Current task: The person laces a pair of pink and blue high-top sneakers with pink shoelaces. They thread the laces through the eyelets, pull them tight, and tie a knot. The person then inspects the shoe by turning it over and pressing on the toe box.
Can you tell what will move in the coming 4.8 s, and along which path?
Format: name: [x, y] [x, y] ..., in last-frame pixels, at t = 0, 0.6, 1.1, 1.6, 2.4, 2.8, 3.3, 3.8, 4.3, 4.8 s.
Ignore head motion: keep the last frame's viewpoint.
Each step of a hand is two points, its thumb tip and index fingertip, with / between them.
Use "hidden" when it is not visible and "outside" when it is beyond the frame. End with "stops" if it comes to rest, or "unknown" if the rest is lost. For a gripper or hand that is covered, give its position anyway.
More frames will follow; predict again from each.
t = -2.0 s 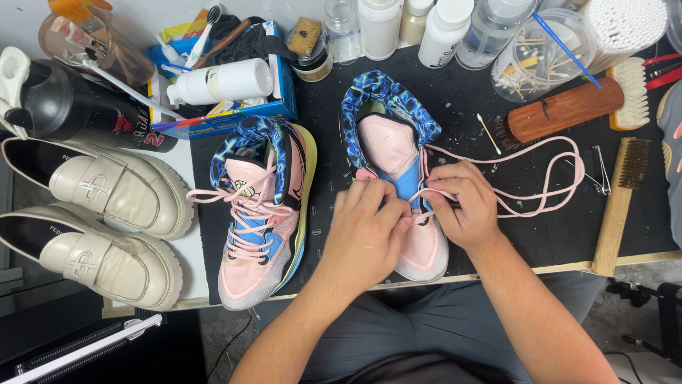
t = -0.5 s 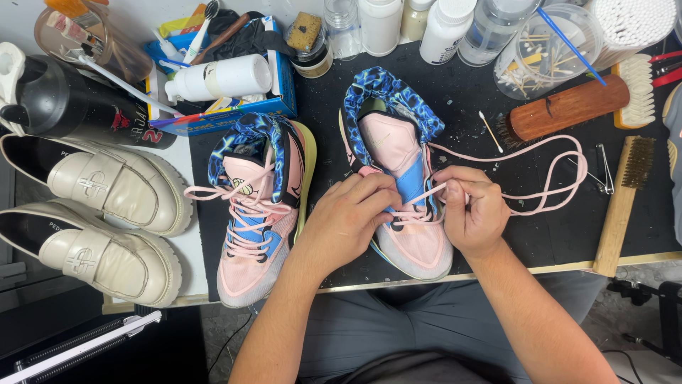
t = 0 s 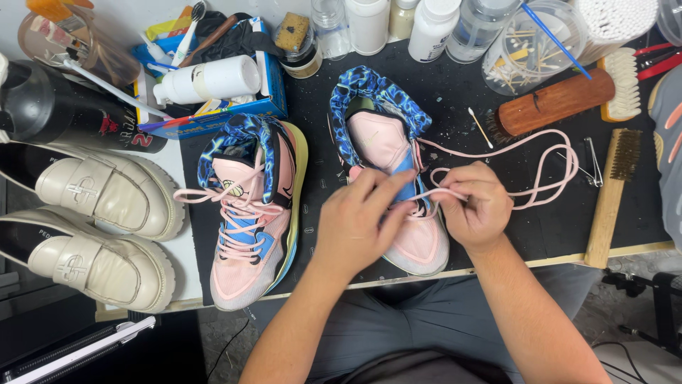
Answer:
long pink shoelace: [506, 192] [400, 196] [414, 207] [411, 210] [419, 218] [412, 212] [434, 217] stops
left hand: [412, 211]/[411, 181] [152, 250]/[132, 229] [371, 206]/[365, 175] [342, 204]/[339, 197] [417, 246]/[403, 224] [351, 222]/[348, 201] [418, 212]/[416, 195] [416, 209]/[420, 196] [421, 207]/[422, 199] [417, 205]/[417, 192]
right hand: [430, 192]/[458, 183] [519, 159]/[519, 150] [441, 157]/[441, 141] [454, 167]/[464, 141] [452, 165]/[458, 161] [450, 194]/[448, 186] [444, 199]/[440, 190] [445, 201]/[438, 189] [438, 197]/[437, 186] [436, 207]/[432, 188]

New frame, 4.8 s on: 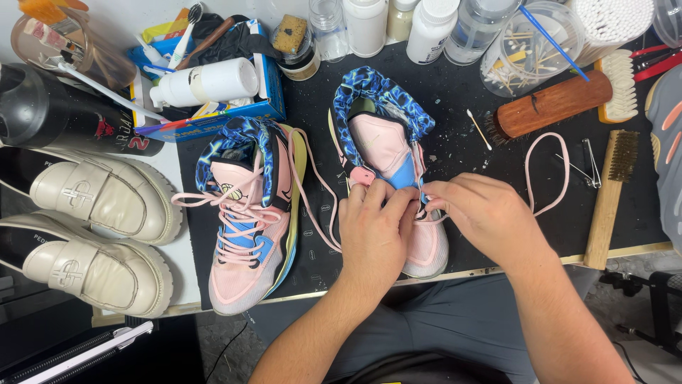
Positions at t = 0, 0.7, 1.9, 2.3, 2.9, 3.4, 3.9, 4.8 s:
long pink shoelace: [428, 215] [399, 213] [365, 205] [340, 204] [340, 201] [337, 202] [395, 219] [406, 217]
left hand: [414, 206]/[414, 192] [322, 231]/[332, 236] [256, 208]/[259, 213] [117, 214]/[131, 224] [416, 222]/[406, 204] [414, 211]/[406, 205] [394, 204]/[400, 197] [411, 225]/[407, 217]
right hand: [433, 207]/[429, 188] [422, 190]/[416, 181] [421, 189]/[421, 183] [418, 189]/[420, 184] [419, 193]/[419, 181] [421, 213]/[419, 201] [420, 214]/[417, 204] [427, 217]/[422, 208]

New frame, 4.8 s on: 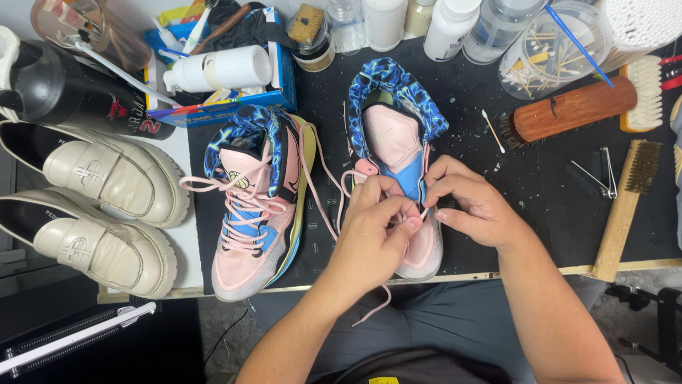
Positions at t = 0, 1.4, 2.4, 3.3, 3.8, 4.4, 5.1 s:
long pink shoelace: [413, 218] [401, 216] [397, 218] [424, 207] [426, 204] [461, 199] [432, 210]
left hand: [418, 225]/[414, 217] [388, 209]/[391, 191] [387, 200]/[376, 200] [323, 213]/[325, 209] [278, 212]/[281, 207] [300, 242]/[289, 233] [324, 237]/[323, 212]
right hand: [434, 219]/[430, 209] [422, 202]/[425, 202] [413, 239]/[414, 203] [593, 186]/[556, 203] unknown

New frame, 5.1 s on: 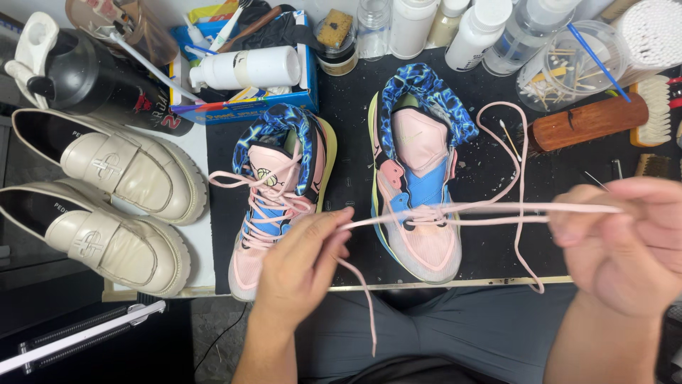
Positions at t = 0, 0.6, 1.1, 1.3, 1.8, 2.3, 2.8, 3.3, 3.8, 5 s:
long pink shoelace: [453, 213] [449, 221] [461, 213] [458, 212] [403, 219] [396, 225] stops
left hand: [343, 239]/[343, 214] [265, 218]/[253, 207] [366, 221]/[362, 208] [381, 208]/[369, 201] [380, 212]/[367, 210] [395, 215]/[373, 224] [397, 217]/[379, 229] [401, 218]/[379, 231] [403, 215]/[373, 221] [404, 220]/[396, 204]
right hand: [609, 225]/[602, 208] [667, 249]/[662, 236] [535, 221]/[533, 210] [489, 195]/[486, 181] [417, 213]/[418, 198] [419, 214]/[418, 203] [415, 215]/[413, 206] [417, 214]/[413, 206] [410, 216]/[415, 208] [415, 220]/[416, 212]

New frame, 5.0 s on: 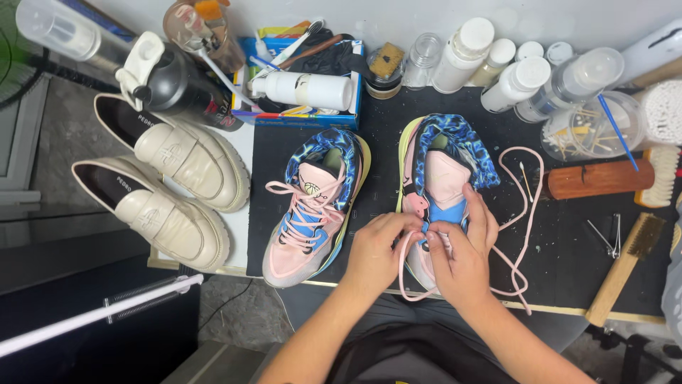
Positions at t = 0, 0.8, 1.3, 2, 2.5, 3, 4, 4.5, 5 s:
long pink shoelace: [413, 239] [418, 239] [410, 238] [422, 244] [440, 247] [422, 239] [481, 228] [511, 222] [461, 236]
left hand: [423, 236]/[418, 222] [426, 237]/[425, 221] [418, 239]/[414, 226] [412, 243]/[418, 234] [418, 233]/[429, 218] [422, 238]/[424, 225] [429, 248]/[422, 221] [431, 243]/[433, 232] [422, 247]/[418, 229]

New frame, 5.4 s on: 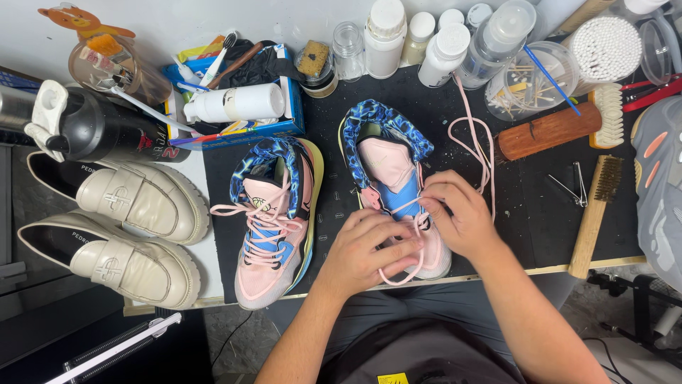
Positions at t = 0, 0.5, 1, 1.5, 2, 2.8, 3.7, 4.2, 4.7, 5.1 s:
pink and blue high-top sneaker, partly laced: [394, 188] [399, 186] [395, 189] [400, 183] [400, 186] [385, 191] [392, 195] [358, 206] [350, 193] [350, 193]
long pink shoelace: [416, 209] [419, 210] [469, 187] [472, 175] [426, 209] [405, 213] [412, 209] [390, 231] [370, 220] [374, 218]
pink and blue high-top sneaker, fully laced: [270, 221] [270, 221] [270, 221] [270, 221] [270, 221] [270, 221] [270, 221] [270, 221] [270, 221] [250, 204]
left hand: [414, 261]/[416, 243] [404, 252]/[393, 217] [406, 236]/[384, 211] [400, 225]/[397, 207] [391, 227]/[397, 212] [375, 218]/[371, 215] [377, 227]/[375, 219] [380, 235]/[376, 231] [229, 263]/[221, 240] [278, 211]/[226, 191]
right hand: [421, 201]/[426, 194] [437, 193]/[442, 191] [556, 155]/[563, 159] [519, 163]/[532, 152] [437, 206]/[435, 193] [410, 209]/[418, 204] [434, 202]/[439, 198] [400, 235]/[410, 226] [483, 171]/[489, 171] [518, 153]/[514, 145]

